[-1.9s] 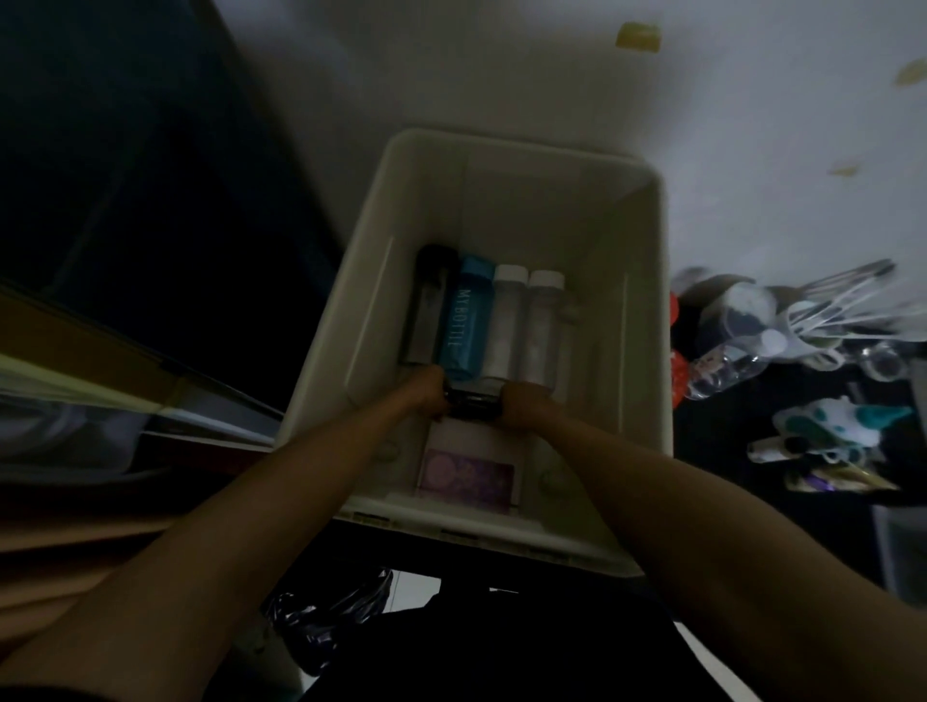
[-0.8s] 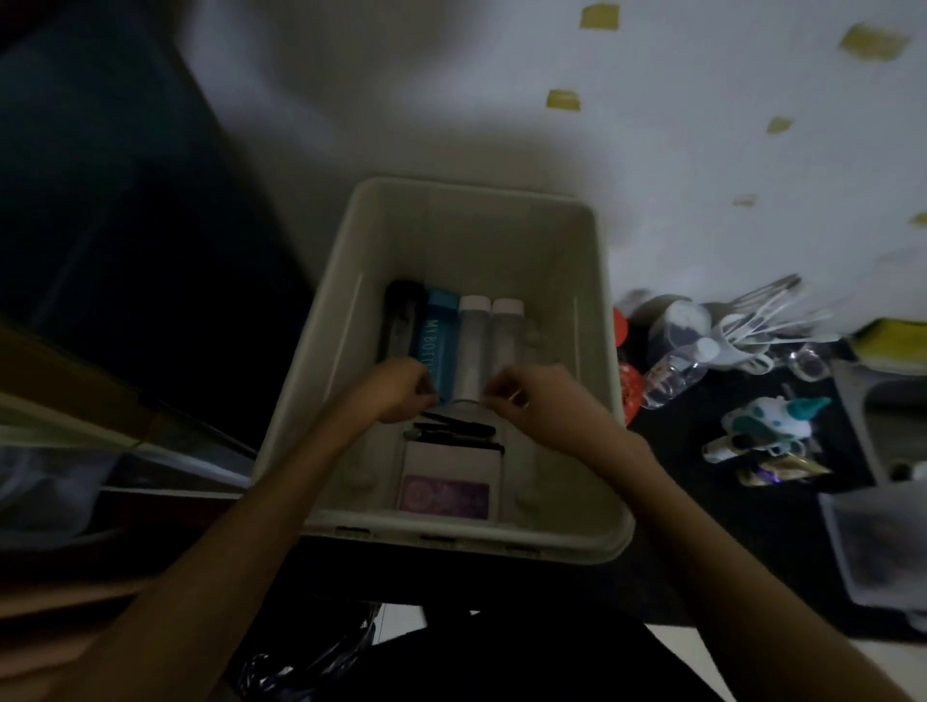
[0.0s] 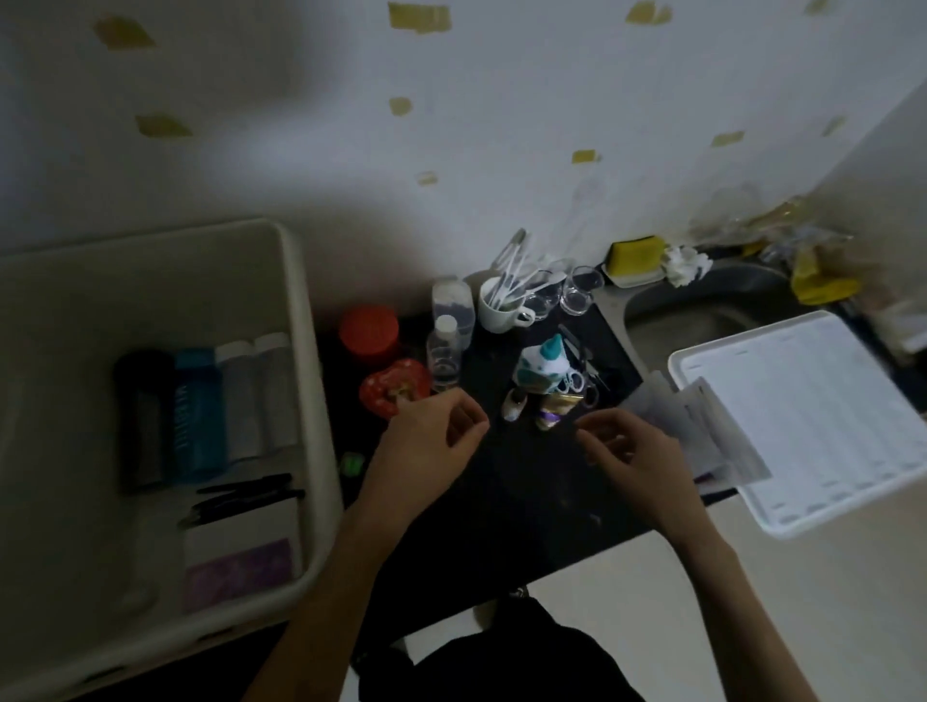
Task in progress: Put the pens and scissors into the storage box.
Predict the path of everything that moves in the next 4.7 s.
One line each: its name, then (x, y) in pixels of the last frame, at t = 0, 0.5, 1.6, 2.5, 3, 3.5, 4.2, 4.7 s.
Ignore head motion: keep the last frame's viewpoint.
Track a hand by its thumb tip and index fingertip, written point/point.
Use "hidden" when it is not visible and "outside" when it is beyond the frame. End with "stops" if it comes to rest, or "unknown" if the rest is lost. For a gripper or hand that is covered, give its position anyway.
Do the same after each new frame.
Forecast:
bunch of scissors: (577, 373) (577, 373) (574, 368) (631, 293) (476, 252) (272, 302) (146, 372) (138, 401)
left hand: (485, 425)/(487, 422) (591, 360)/(590, 360) (588, 301)/(588, 308) (579, 270)/(573, 280) (499, 264)/(507, 261) (307, 334)/(325, 330) (97, 353)/(198, 336) (89, 368)/(132, 364)
right hand: (579, 439)/(577, 431) (595, 355)/(611, 350) (561, 372)/(582, 365) (609, 297)/(623, 295) (459, 253)/(462, 259) (264, 273)/(274, 282) (153, 363)/(169, 333) (163, 322)/(180, 350)

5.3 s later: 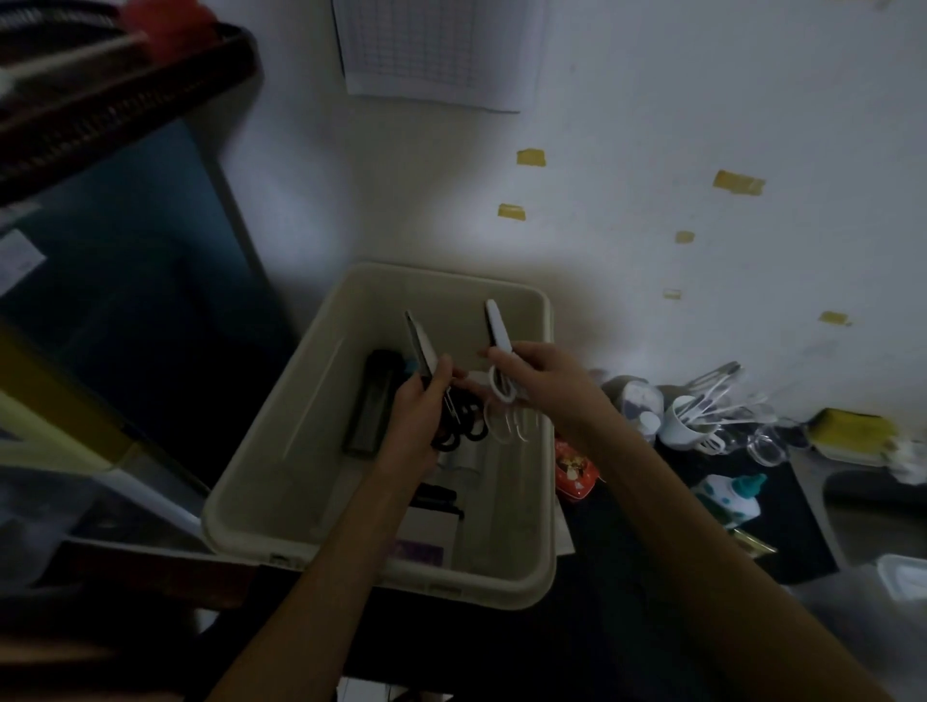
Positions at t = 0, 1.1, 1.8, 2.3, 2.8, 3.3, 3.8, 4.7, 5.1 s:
bunch of scissors: (461, 386) (421, 394) (382, 379) (386, 376) (395, 398) (403, 409) (354, 499) (354, 510) (347, 509)
left hand: (448, 360)/(467, 378) (422, 357)/(444, 369) (393, 330)/(387, 350) (389, 317)/(400, 352) (390, 354)/(394, 380) (349, 412)/(331, 426) (364, 505)/(345, 496) (338, 514)/(326, 525) (334, 518)/(328, 522)
right hand: (492, 350)/(486, 369) (434, 370)/(464, 370) (408, 387)/(383, 388) (417, 377)/(392, 393) (427, 387)/(397, 403) (435, 386)/(428, 400) (344, 464)/(353, 466) (372, 485)/(389, 475) (367, 494)/(374, 500)

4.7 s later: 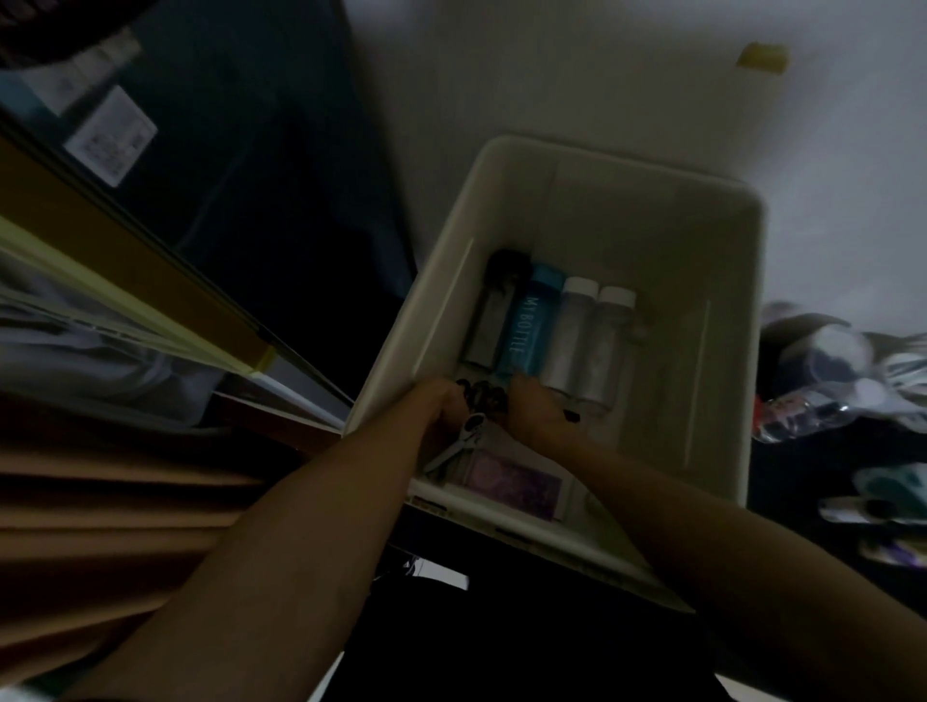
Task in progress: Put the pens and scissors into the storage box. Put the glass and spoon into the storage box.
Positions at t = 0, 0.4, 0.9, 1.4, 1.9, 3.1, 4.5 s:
clear drinking glass: hidden hidden hidden outside outside outside (626, 359)
clear drinking glass: outside outside outside outside outside outside (750, 366)
left hand: (457, 431)/(443, 436) (454, 435)/(445, 434) (459, 418)/(454, 419) (752, 441)/(749, 433) outside outside (627, 396)/(628, 316)
right hand: (493, 407)/(509, 397) (486, 413)/(494, 422) (509, 397)/(517, 398) (905, 480)/(890, 460) outside outside (743, 387)/(749, 285)

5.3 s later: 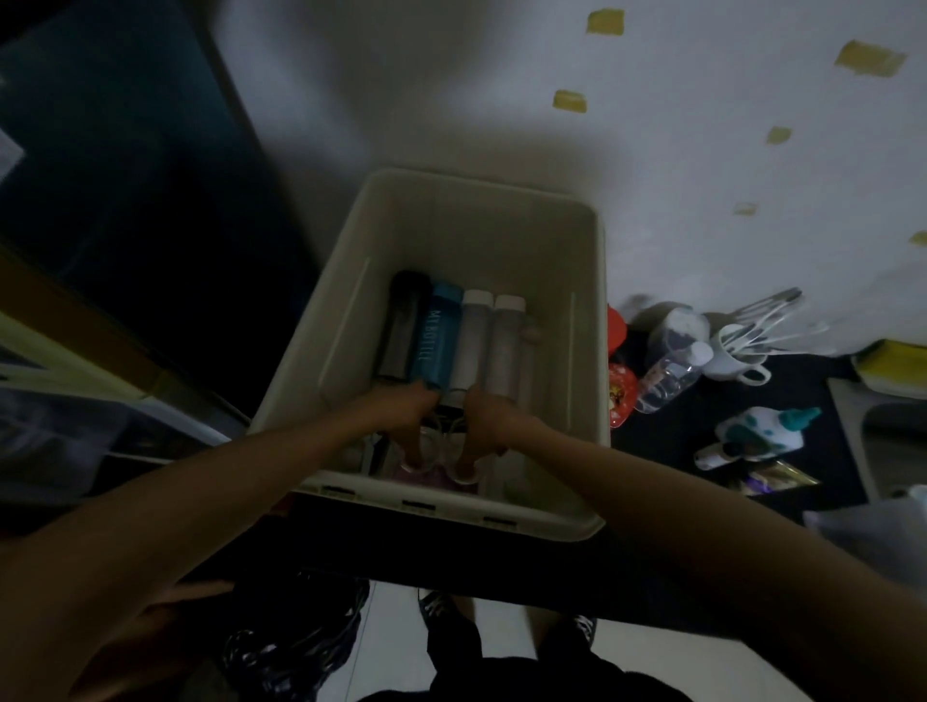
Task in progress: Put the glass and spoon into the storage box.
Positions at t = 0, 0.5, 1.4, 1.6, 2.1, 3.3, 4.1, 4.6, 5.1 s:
clear drinking glass: (419, 446) (417, 455) (419, 458) stops
clear drinking glass: (463, 450) (463, 458) (467, 464) (467, 466) stops
white mug with toothbrush-like utensils: (733, 355) (733, 355) (733, 355) (733, 355) (733, 355) (739, 359) (810, 224) (525, 292) (498, 379)
left hand: (420, 468)/(431, 411) (409, 477)/(434, 418) (413, 477)/(436, 436) (416, 473)/(435, 434) (532, 371)/(530, 342) (744, 367)/(749, 334) (843, 269)/(827, 183) (553, 324)/(523, 247) (501, 415)/(494, 352)
right hand: (457, 472)/(472, 413) (453, 476)/(465, 424) (455, 489)/(469, 470) (455, 484)/(468, 454) (605, 369)/(601, 357) (771, 372)/(762, 382) (877, 255)/(849, 274) (576, 296)/(574, 315) (541, 389)/(546, 392)

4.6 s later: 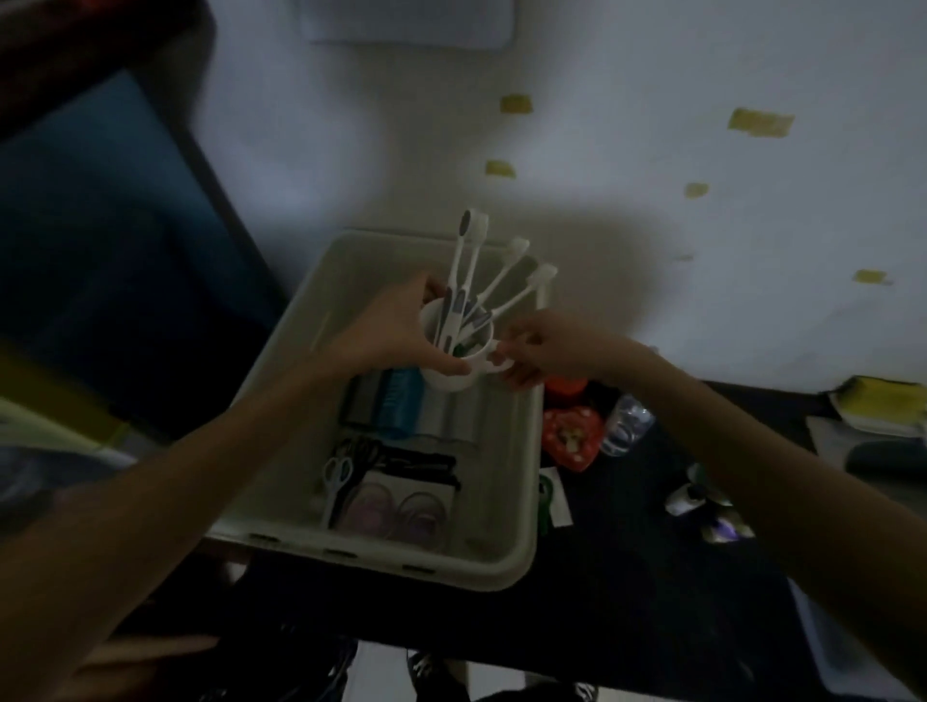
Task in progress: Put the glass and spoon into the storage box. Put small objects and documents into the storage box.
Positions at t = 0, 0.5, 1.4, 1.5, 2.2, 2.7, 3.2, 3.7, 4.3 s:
white mug with toothbrush-like utensils: (456, 342) (448, 425) (466, 465) (466, 466) (464, 473) stops
left hand: (470, 373)/(449, 301) (445, 461)/(444, 398) (445, 486)/(486, 437) (445, 486)/(487, 438) (442, 492)/(486, 445) (432, 471)/(471, 437) (553, 407)/(556, 377) (567, 510)/(558, 489) (536, 531)/(537, 520)
right hand: (497, 345)/(500, 362) (479, 434)/(484, 438) (489, 417)/(491, 418) (494, 408)/(497, 408) (491, 411)/(495, 411) (494, 403)/(499, 405) (631, 420)/(624, 415) (593, 527)/(599, 516) (548, 521)/(574, 504)

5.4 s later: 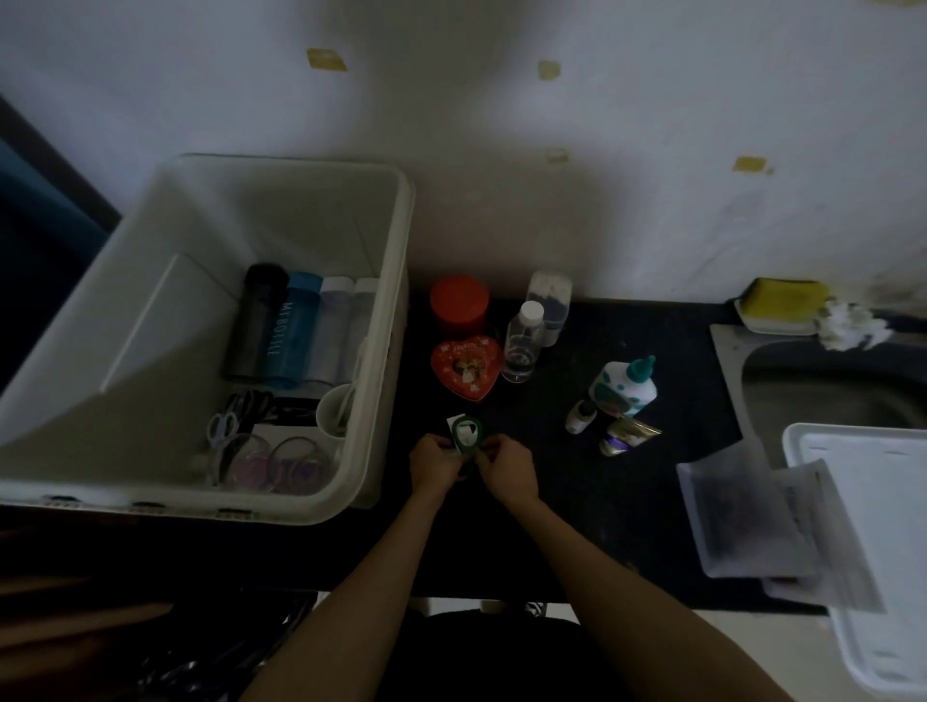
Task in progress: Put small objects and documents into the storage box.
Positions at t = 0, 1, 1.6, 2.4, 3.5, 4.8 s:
small green items with white packet: (465, 439) (466, 439) (481, 435) (256, 258) (270, 409) (281, 436)
left hand: (476, 459)/(453, 449) (469, 436)/(458, 444) (487, 434)/(475, 426) (247, 245)/(263, 241) (234, 422)/(251, 418) (490, 419)/(490, 415)
right hand: (477, 456)/(483, 450) (482, 440)/(482, 436) (485, 425)/(491, 420) (272, 247)/(275, 242) (282, 432)/(303, 413) (562, 452)/(562, 437)

